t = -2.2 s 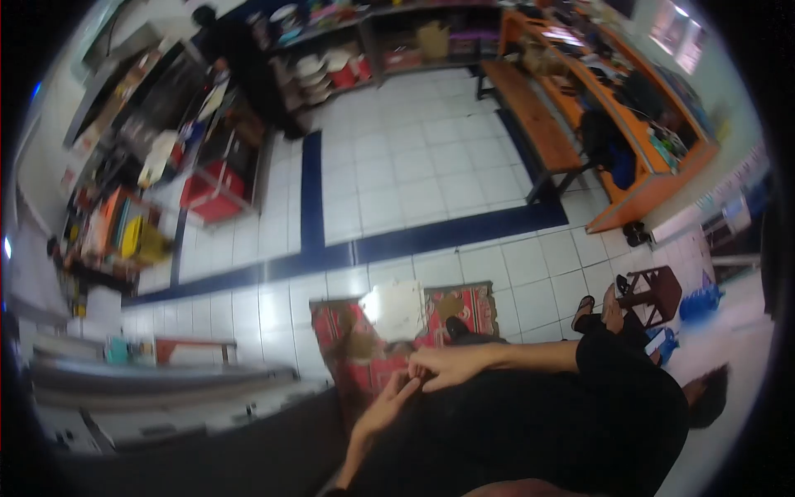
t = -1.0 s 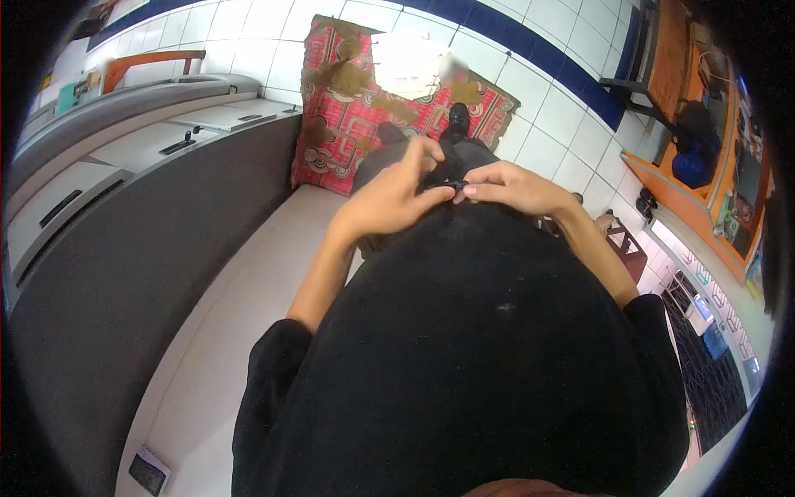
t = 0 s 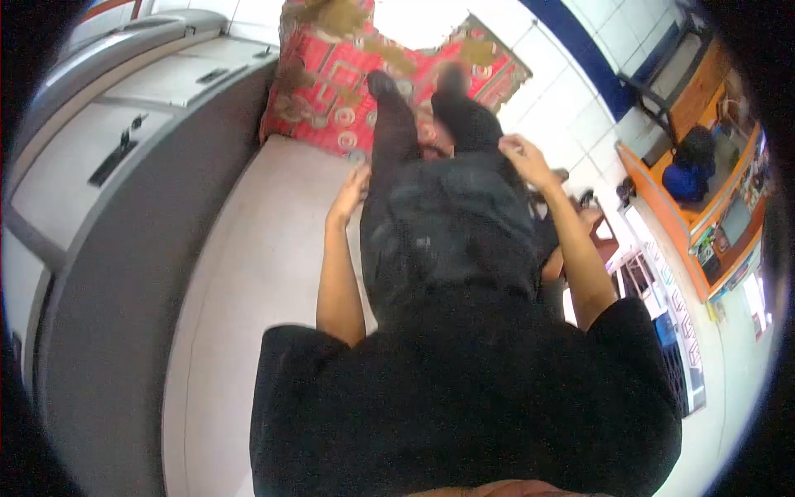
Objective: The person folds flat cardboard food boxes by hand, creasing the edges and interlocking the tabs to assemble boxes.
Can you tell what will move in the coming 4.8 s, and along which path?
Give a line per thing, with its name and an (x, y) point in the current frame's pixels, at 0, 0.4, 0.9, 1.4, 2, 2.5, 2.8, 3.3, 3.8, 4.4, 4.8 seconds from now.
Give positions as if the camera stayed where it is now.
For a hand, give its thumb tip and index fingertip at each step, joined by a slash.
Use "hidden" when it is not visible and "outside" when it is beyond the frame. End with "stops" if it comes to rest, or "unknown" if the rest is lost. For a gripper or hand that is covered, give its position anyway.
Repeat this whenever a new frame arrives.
left hand: (368, 169)/(366, 166) (372, 159)/(370, 160) (321, 63)/(304, 63) (323, 62)/(304, 62) (325, 65)/(307, 66) (324, 60)/(308, 60) (322, 60)/(306, 61) (439, 128)/(448, 128) (449, 174)/(457, 177) (383, 122)/(376, 108) (424, 73)/(416, 59)
right hand: (501, 156)/(502, 150) (470, 61)/(471, 65) (442, 12)/(463, 9) outside (445, 63)/(452, 57) (430, 1)/outside (424, 27)/(445, 18) (505, 77)/(509, 72) (518, 121)/(526, 117) (503, 124)/(504, 116) (443, 48)/(446, 34)

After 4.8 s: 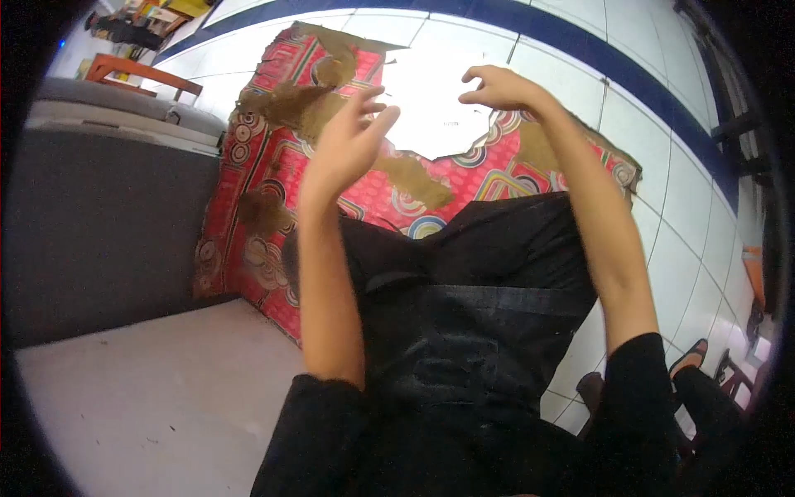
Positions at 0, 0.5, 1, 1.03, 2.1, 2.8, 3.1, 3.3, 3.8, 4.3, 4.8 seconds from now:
stack of flat white cardboard box blanks: (435, 102) (444, 111) (444, 106) (444, 106) (439, 122) (439, 131) (450, 125) (445, 128) (455, 108) (425, 93) (400, 73)
white cardboard food box blank: hidden hidden hidden hidden (471, 67) (493, 59) (529, 63) (545, 116) (562, 117) (550, 80) (548, 100)
left hand: (394, 113)/(380, 94) (398, 114)/(372, 106) (403, 127)/(370, 119) (407, 128)/(377, 123) (394, 136)/(375, 135) (390, 140)/(377, 134) (394, 127)/(384, 123) (395, 123)/(395, 121) (385, 97)/(389, 89) (357, 84)/(357, 74) (333, 81)/(349, 70)
right hand: (462, 100)/(465, 81) (477, 128)/(493, 132) (491, 76)/(508, 64) (488, 74)/(505, 62) (492, 75)/(504, 64) (523, 51)/(527, 47) (570, 77)/(576, 71) (561, 125)/(563, 118) (555, 117)/(554, 116) (581, 108)/(584, 98) (571, 103)/(581, 92)

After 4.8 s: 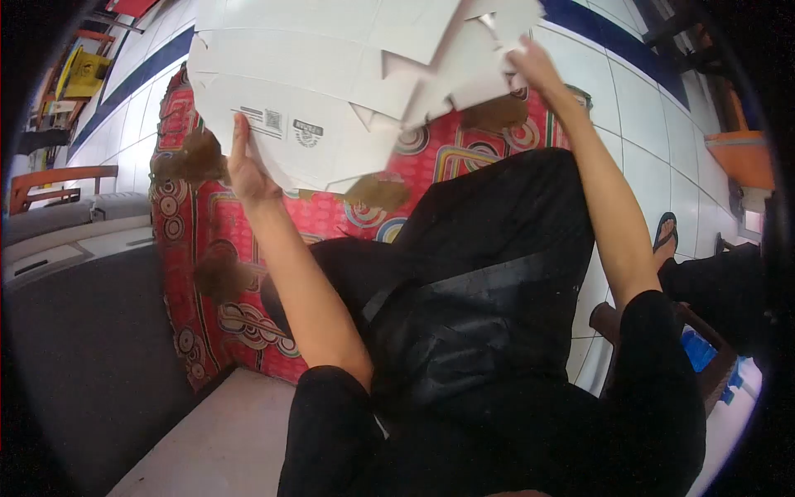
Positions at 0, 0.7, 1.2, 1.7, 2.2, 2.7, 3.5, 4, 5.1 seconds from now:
stack of flat white cardboard box blanks: (311, 81) (367, 153) (362, 133) (367, 136) (368, 131) (370, 130) (363, 153) stops
white cardboard food box blank: (478, 56) (334, 70) (370, 126) (371, 131) (370, 128) (371, 127) (359, 119) (352, 93) (377, 140)
left hand: (237, 119)/(251, 98) (303, 138)/(296, 131) (322, 147)/(304, 159) (326, 171)/(304, 170) (322, 169)/(298, 165) (323, 170)/(295, 170) (307, 158)/(266, 169) (284, 134)/(269, 116) (326, 161)/(300, 165)
right hand: (506, 53)/(511, 38) (445, 21)/outside (440, 109)/(456, 91) (459, 72)/(464, 70) (432, 110)/(438, 99) (426, 110)/(439, 104) (410, 102)/(405, 78) (425, 89)/(426, 79) (423, 115)/(433, 104)

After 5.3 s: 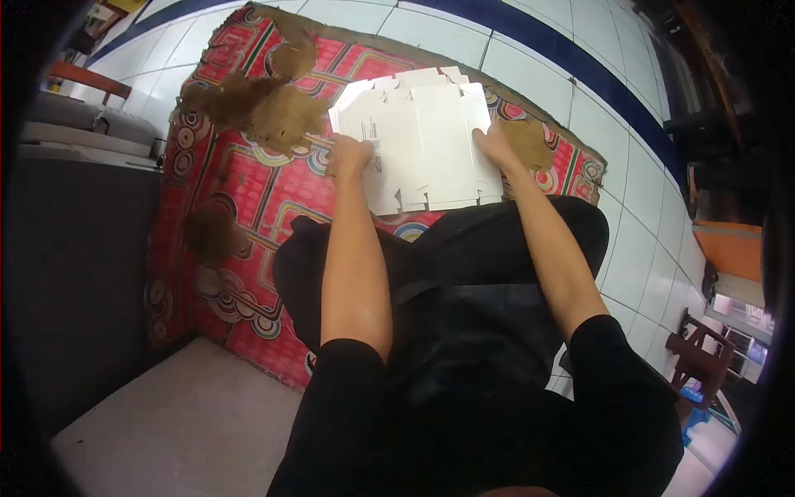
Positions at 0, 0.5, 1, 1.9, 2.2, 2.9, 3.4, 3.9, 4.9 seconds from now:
white cardboard food box blank: (419, 147) (420, 93) (417, 98) (416, 130) (417, 141) (417, 140) (413, 139) (411, 140) (440, 126)
left hand: (364, 145)/(335, 142) (342, 104)/(327, 93) (342, 115)/(326, 98) (357, 127)/(333, 122) (365, 145)/(338, 143) (371, 148)/(337, 139) (385, 153)/(352, 138) (380, 144)/(359, 129) (476, 121)/(422, 93)
right hand: (471, 128)/(480, 118) (490, 110)/(502, 87) (483, 113)/(487, 91) (470, 120)/(478, 106) (466, 130)/(477, 118) (469, 128)/(472, 121) (451, 122)/(455, 115) (441, 117)/(445, 111) (465, 124)/(465, 119)

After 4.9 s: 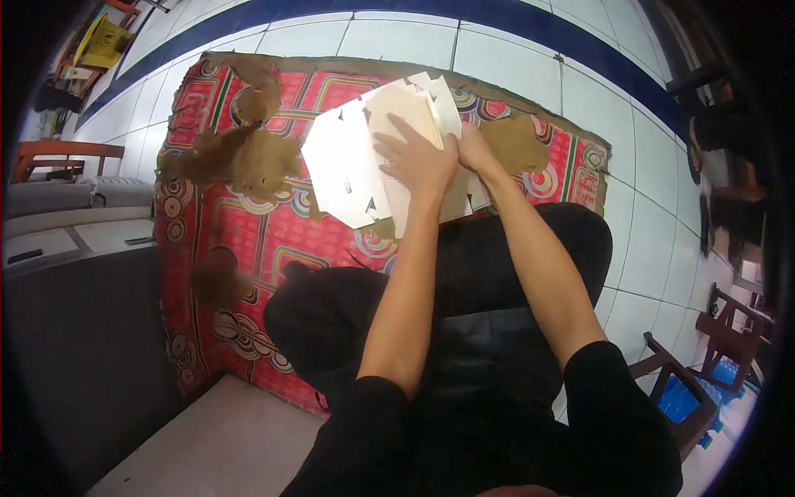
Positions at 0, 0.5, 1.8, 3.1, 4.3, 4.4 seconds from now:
white cardboard food box blank: (412, 147) (397, 156) (391, 152) (368, 157) (371, 146) (370, 145)
left hand: (446, 137)/(382, 118) (429, 138)/(380, 119) (345, 200)/(343, 215) (346, 218)/(338, 209) (347, 220)/(344, 211) (347, 219)/(345, 211)
right hand: (443, 136)/(443, 129) (430, 141)/(433, 123) (429, 146)/(423, 133) (455, 190)/(447, 166) (449, 184)/(455, 167) (448, 184)/(451, 167)

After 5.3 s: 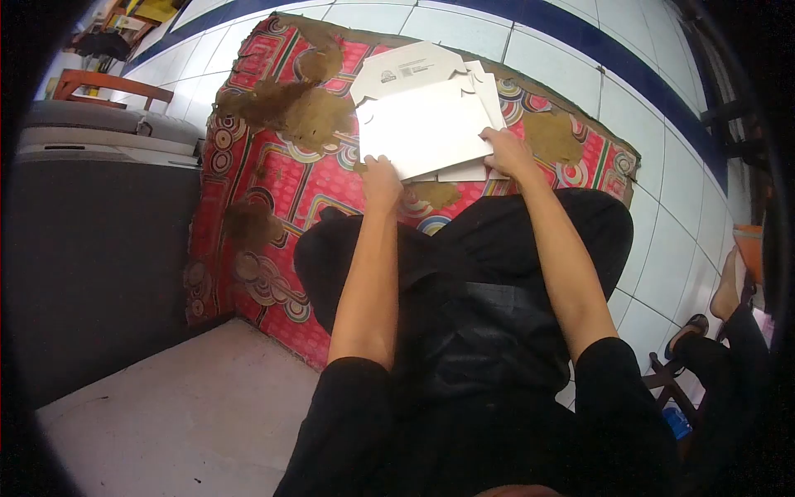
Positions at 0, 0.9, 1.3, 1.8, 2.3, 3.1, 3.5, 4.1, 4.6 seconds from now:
white cardboard food box blank: (420, 114) (422, 117) (422, 116) (421, 117) (422, 119) (420, 121) (417, 120) (423, 132) (427, 136)
right hand: (490, 159)/(486, 136) (487, 159)/(487, 138) (481, 145)/(489, 149) (484, 145)/(494, 145) (478, 146)/(492, 147) (481, 147)/(492, 143) (479, 147)/(488, 143) (463, 142)/(465, 146) (466, 139)/(465, 144)

